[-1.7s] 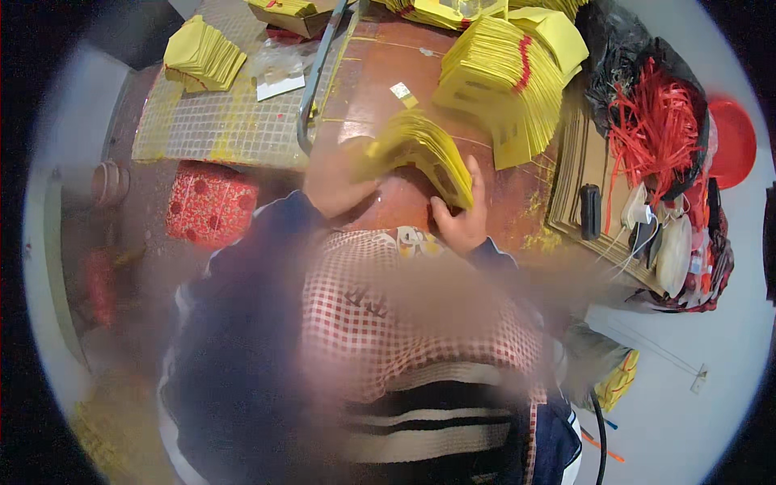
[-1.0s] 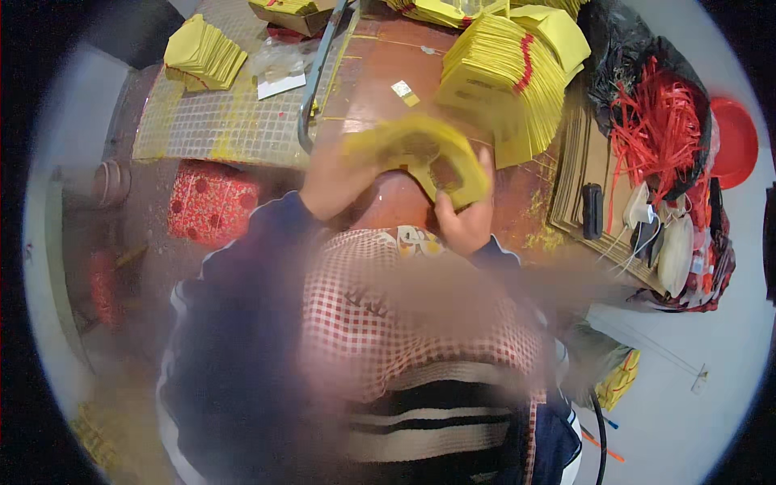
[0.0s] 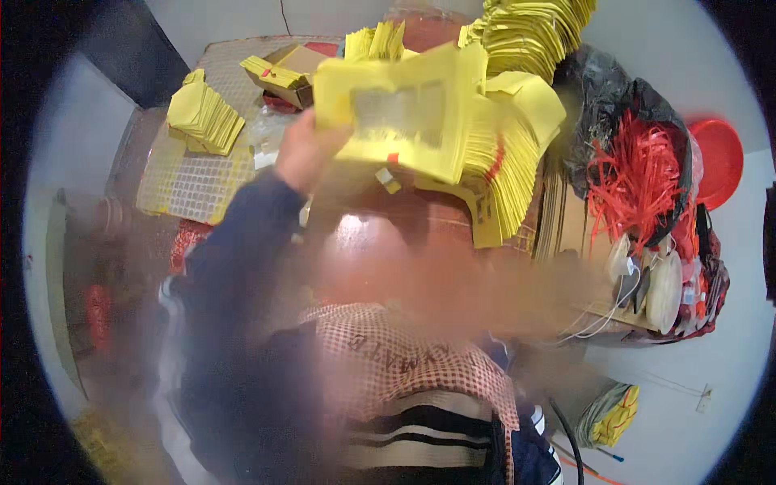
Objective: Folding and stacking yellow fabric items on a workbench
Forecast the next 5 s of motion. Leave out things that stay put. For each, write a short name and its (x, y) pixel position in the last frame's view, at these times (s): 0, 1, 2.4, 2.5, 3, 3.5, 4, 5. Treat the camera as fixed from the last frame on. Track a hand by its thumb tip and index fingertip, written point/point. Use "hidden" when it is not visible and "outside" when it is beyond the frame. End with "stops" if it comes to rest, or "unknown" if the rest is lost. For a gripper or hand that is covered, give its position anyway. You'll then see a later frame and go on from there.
bundle of yellow foil-printed sheets: (398, 114) (421, 73) (437, 72) stops
bundle of yellow foil-printed sheets: hidden hidden (480, 192) (479, 195) (448, 211) (418, 225) (424, 215) (502, 20)
left hand: (347, 129)/(344, 114) (385, 50)/(380, 47) (494, 186)/(480, 179) (492, 187)/(478, 179) (452, 218)/(457, 204) (401, 260)/(414, 226) (398, 243)/(405, 213) (386, 231)/(390, 219)
right hand: (467, 284)/(489, 264) (461, 292)/(475, 277) (481, 246)/(504, 228) (473, 247)/(494, 229) (480, 244)/(500, 217) (450, 256)/(468, 232) (451, 264)/(482, 233) (531, 63)/(542, 47)

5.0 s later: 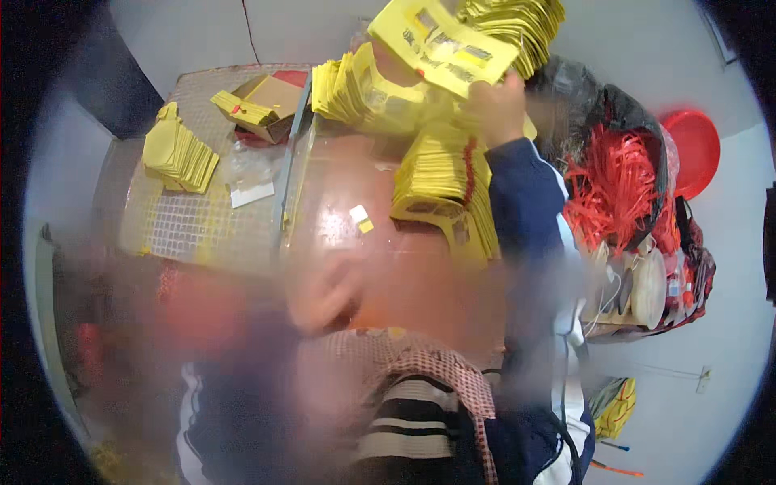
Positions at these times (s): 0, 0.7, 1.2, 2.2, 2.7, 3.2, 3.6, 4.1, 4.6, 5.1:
bundle of yellow foil-printed sheets: (441, 48) (390, 105) (390, 105) (390, 105) (390, 105) (390, 105) (390, 105) hidden hidden hidden
bundle of yellow foil-printed sheets: hidden hidden hidden (415, 222) (352, 229) (379, 265) (380, 257) (380, 135) (366, 103) (370, 95)
left hand: (355, 276)/(357, 263) (405, 273)/(404, 270) (465, 201)/(457, 208) (427, 229)/(427, 220) (363, 287)/(371, 267) (338, 249)/(335, 231) (351, 285)/(352, 266) (339, 146)/(330, 127) (334, 83)/(326, 72) (415, 181)/(420, 157)
right hand: (474, 86)/(485, 66) (480, 94)/(506, 64) (496, 282)/(505, 267) (445, 244)/(455, 217) (432, 268)/(442, 240) (412, 284)/(420, 254) (413, 292)/(431, 258) (420, 278)/(437, 252) (434, 299)/(443, 278) (467, 274)/(496, 258)

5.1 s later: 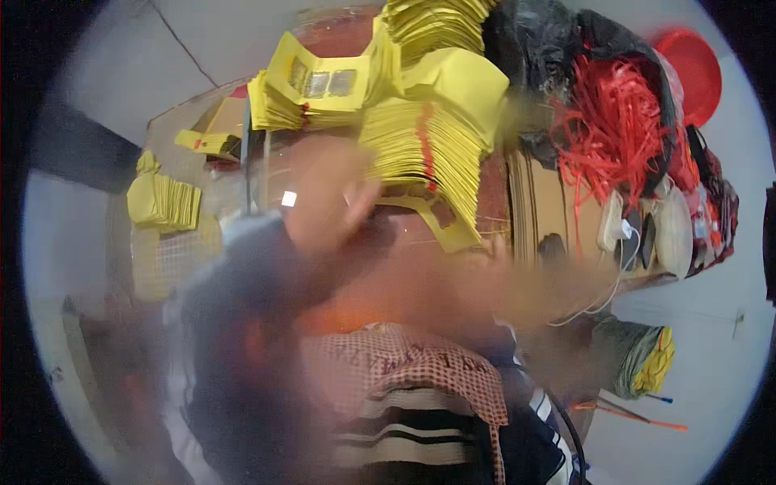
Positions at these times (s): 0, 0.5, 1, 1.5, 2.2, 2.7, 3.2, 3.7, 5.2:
bundle of yellow foil-printed sheets: hidden hidden (425, 199) (427, 198) (372, 229) (392, 259) (385, 254) (377, 192) (339, 78)
left hand: (370, 177)/(367, 150) (439, 176)/(435, 191) (433, 182)/(424, 183) (434, 185)/(418, 178) (382, 257)/(377, 234) (351, 260)/(350, 231) (360, 298)/(357, 278) (319, 243)/(306, 213) (436, 162)/(422, 166)
right hand: (465, 260)/(497, 238) (445, 247)/(479, 221) (451, 253)/(487, 225) (449, 255)/(478, 226) (403, 263)/(402, 224) (423, 275)/(433, 244) (423, 285)/(438, 243) (431, 233)/(460, 185) (481, 248)/(493, 222)

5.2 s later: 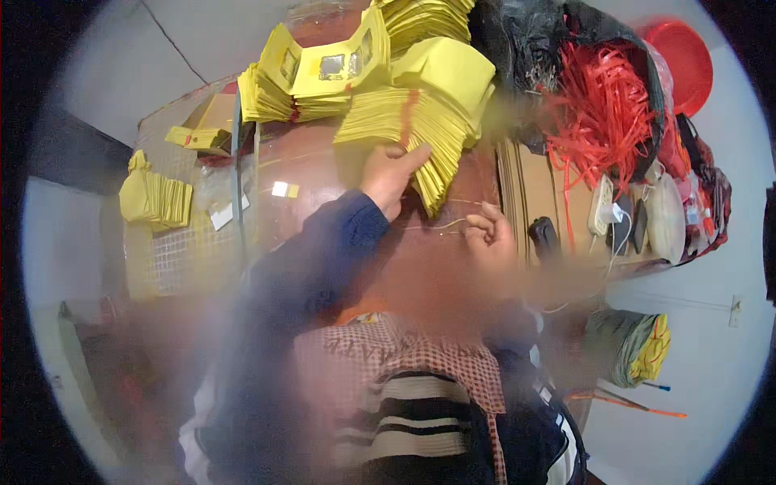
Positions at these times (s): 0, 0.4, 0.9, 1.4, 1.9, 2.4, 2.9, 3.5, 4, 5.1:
bundle of yellow foil-printed sheets: hidden (414, 175) (380, 208) (377, 233) (368, 229) (363, 237) (359, 242) (355, 243) (343, 249) (337, 244)
left hand: (425, 145)/(412, 150) (423, 151)/(412, 154) (380, 213)/(378, 199) (359, 262)/(346, 215) (346, 266)/(340, 235) (344, 280)/(338, 257) (328, 253)/(324, 238) (325, 257)/(320, 238) (373, 286)/(366, 248) (367, 289)/(356, 252)
right hand: (471, 231)/(483, 206) (447, 230)/(459, 203) (417, 197)/(416, 166) (412, 249)/(434, 215) (405, 257)/(423, 213) (403, 267)/(411, 232) (402, 254)/(425, 216) (404, 277)/(423, 234) (388, 279)/(397, 239) (382, 292)/(401, 241)

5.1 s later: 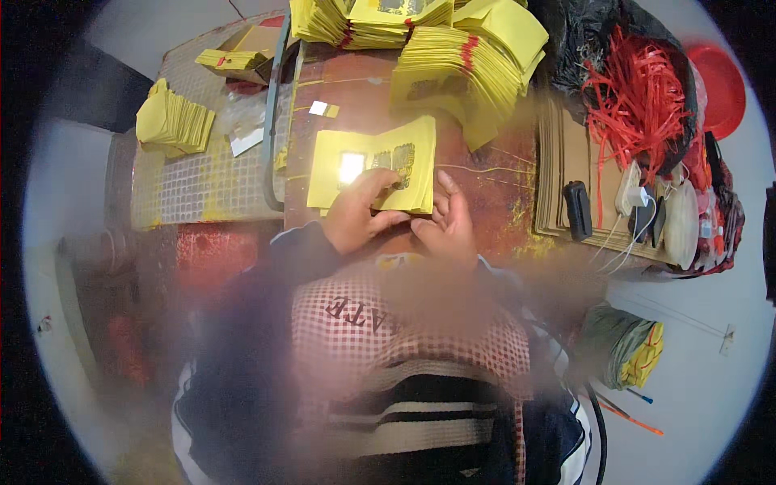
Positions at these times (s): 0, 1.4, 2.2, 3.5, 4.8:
bundle of yellow foil-printed sheets: (376, 165) (376, 168) (401, 165) (390, 166) (374, 0)
left hand: (399, 218)/(396, 176) (370, 212)/(371, 185) (367, 218)/(364, 174) (357, 195)/(355, 174) outside
right hand: (416, 222)/(442, 174) (420, 207)/(449, 170) (432, 217)/(464, 167) (429, 201)/(445, 165) (464, 196)/(475, 172)

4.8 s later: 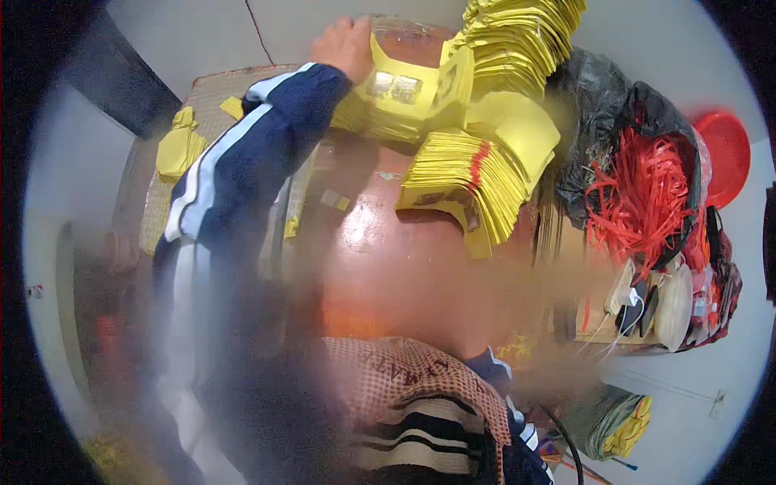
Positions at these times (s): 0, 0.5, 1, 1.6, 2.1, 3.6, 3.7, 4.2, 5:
bundle of yellow foil-printed sheets: hidden hidden hidden hidden (465, 215) (417, 266) (420, 263) (420, 260) (446, 55)
left hand: (367, 52)/(363, 29) (441, 245)/(439, 239) (483, 189)/(484, 207) (478, 191)/(463, 184) (471, 195)/(456, 184) (385, 252)/(382, 222) (385, 267)/(385, 234) (384, 288)/(383, 268) (340, 285)/(339, 262)
right hand: (458, 300)/(471, 279) (473, 298)/(488, 277) (461, 299)/(473, 277) (485, 275)/(504, 253) (487, 256)/(511, 230) (446, 291)/(466, 259) (451, 291)/(478, 256) (446, 299)/(470, 270) (486, 83)/(498, 60)

